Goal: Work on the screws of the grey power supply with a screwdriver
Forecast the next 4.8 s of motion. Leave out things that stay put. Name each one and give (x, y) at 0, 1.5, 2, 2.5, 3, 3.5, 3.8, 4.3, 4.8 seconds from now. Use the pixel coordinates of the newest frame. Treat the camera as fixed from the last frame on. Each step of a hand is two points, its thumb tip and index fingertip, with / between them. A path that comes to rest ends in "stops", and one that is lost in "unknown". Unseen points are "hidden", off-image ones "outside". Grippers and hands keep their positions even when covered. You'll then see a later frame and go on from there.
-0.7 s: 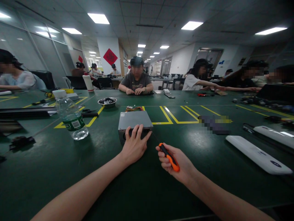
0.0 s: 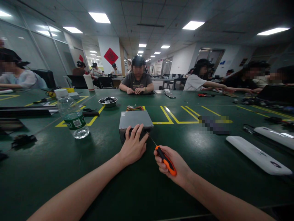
orange and black screwdriver: (162, 157) (153, 156) (155, 156) stops
left hand: (146, 143)/(150, 134) (142, 145)/(148, 132) (139, 144)/(144, 138) (136, 138)/(140, 133) stops
right hand: (159, 147)/(155, 153) (150, 147)/(147, 150) (150, 149)/(150, 151) (150, 149)/(150, 152) (151, 148)/(149, 151) stops

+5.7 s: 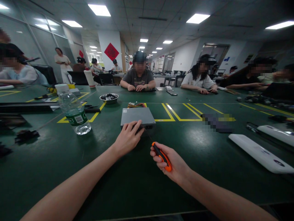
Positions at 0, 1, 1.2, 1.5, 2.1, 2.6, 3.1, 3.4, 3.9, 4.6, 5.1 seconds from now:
orange and black screwdriver: (159, 153) (167, 152) (166, 152) (166, 152) (165, 151) (166, 151) (166, 151) (165, 152) (166, 152) stops
right hand: (155, 144)/(153, 149) (163, 144)/(162, 148) (163, 144)/(161, 148) (163, 143)/(161, 148) (162, 143)/(159, 147) (162, 144)/(161, 147) (162, 143)/(161, 146) (162, 144)/(159, 147) (162, 143)/(161, 147) (162, 143)/(161, 146) (162, 143)/(163, 146)

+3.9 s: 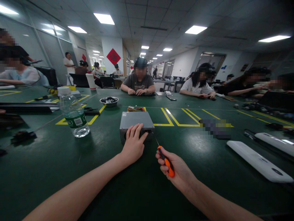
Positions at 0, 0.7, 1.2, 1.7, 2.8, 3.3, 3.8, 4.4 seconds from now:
orange and black screwdriver: (164, 157) (165, 156) (165, 156) (165, 154) (166, 153) (167, 154) (161, 157) (157, 155)
right hand: (160, 148)/(159, 152) (161, 148)/(160, 151) (160, 148)/(161, 151) (162, 146)/(159, 150) (162, 145)/(160, 149) (163, 144)/(160, 150) (157, 147)/(155, 155) (153, 146)/(151, 153)

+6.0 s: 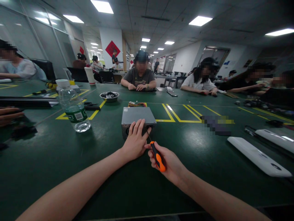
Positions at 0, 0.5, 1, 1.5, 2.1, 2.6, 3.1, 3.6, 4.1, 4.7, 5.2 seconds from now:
orange and black screwdriver: (156, 152) (156, 151) (158, 146) (155, 143) (160, 140) (158, 144) (159, 142) (157, 145) (156, 145) (159, 142) (158, 143)
left hand: (147, 142)/(151, 129) (145, 142)/(151, 128) (145, 141)/(151, 129) (146, 141)/(151, 128) (145, 141)/(151, 128) (146, 141)/(151, 128) (145, 142)/(151, 129) (145, 142)/(151, 129) (145, 142)/(151, 129) (142, 138)/(146, 134) (143, 130)/(146, 122)
right hand: (154, 143)/(149, 147) (154, 143)/(151, 147) (158, 156)/(158, 139) (156, 157)/(150, 153) (158, 152)/(155, 147) (157, 155)/(153, 154) (157, 152)/(156, 148) (156, 156)/(155, 153) (156, 156)/(153, 155) (160, 151)/(157, 150) (157, 154)/(156, 151)

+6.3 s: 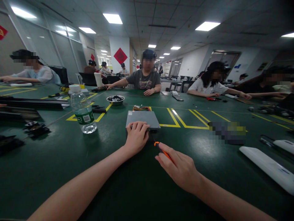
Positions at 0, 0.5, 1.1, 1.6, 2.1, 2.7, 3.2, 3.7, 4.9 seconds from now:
orange and black screwdriver: (161, 149) (165, 150) (174, 146) (173, 145) (171, 146) (171, 145) (171, 150) (170, 155) (170, 157)
left hand: (147, 132)/(149, 127) (147, 132)/(149, 128) (148, 142)/(154, 135) (150, 143)/(156, 133) (150, 144)/(156, 133) (150, 146)/(155, 133) stops
right hand: (161, 158)/(159, 156) (167, 161)/(165, 160) (176, 153)/(175, 156) (175, 152)/(174, 152) (171, 156)/(167, 153) (175, 152)/(172, 146) (173, 158)/(173, 154) (172, 160)/(172, 160) (163, 151)/(166, 155)

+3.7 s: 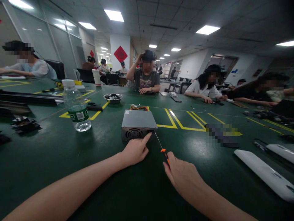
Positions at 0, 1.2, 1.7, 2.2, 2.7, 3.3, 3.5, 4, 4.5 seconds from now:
right hand: (167, 162)/(167, 162) (158, 152)/(161, 156) (159, 151)/(158, 155) (161, 150)/(156, 154) (159, 151)/(160, 155) (160, 151)/(161, 155) (161, 150)/(158, 154) (161, 150)/(158, 155) (161, 150)/(161, 155)

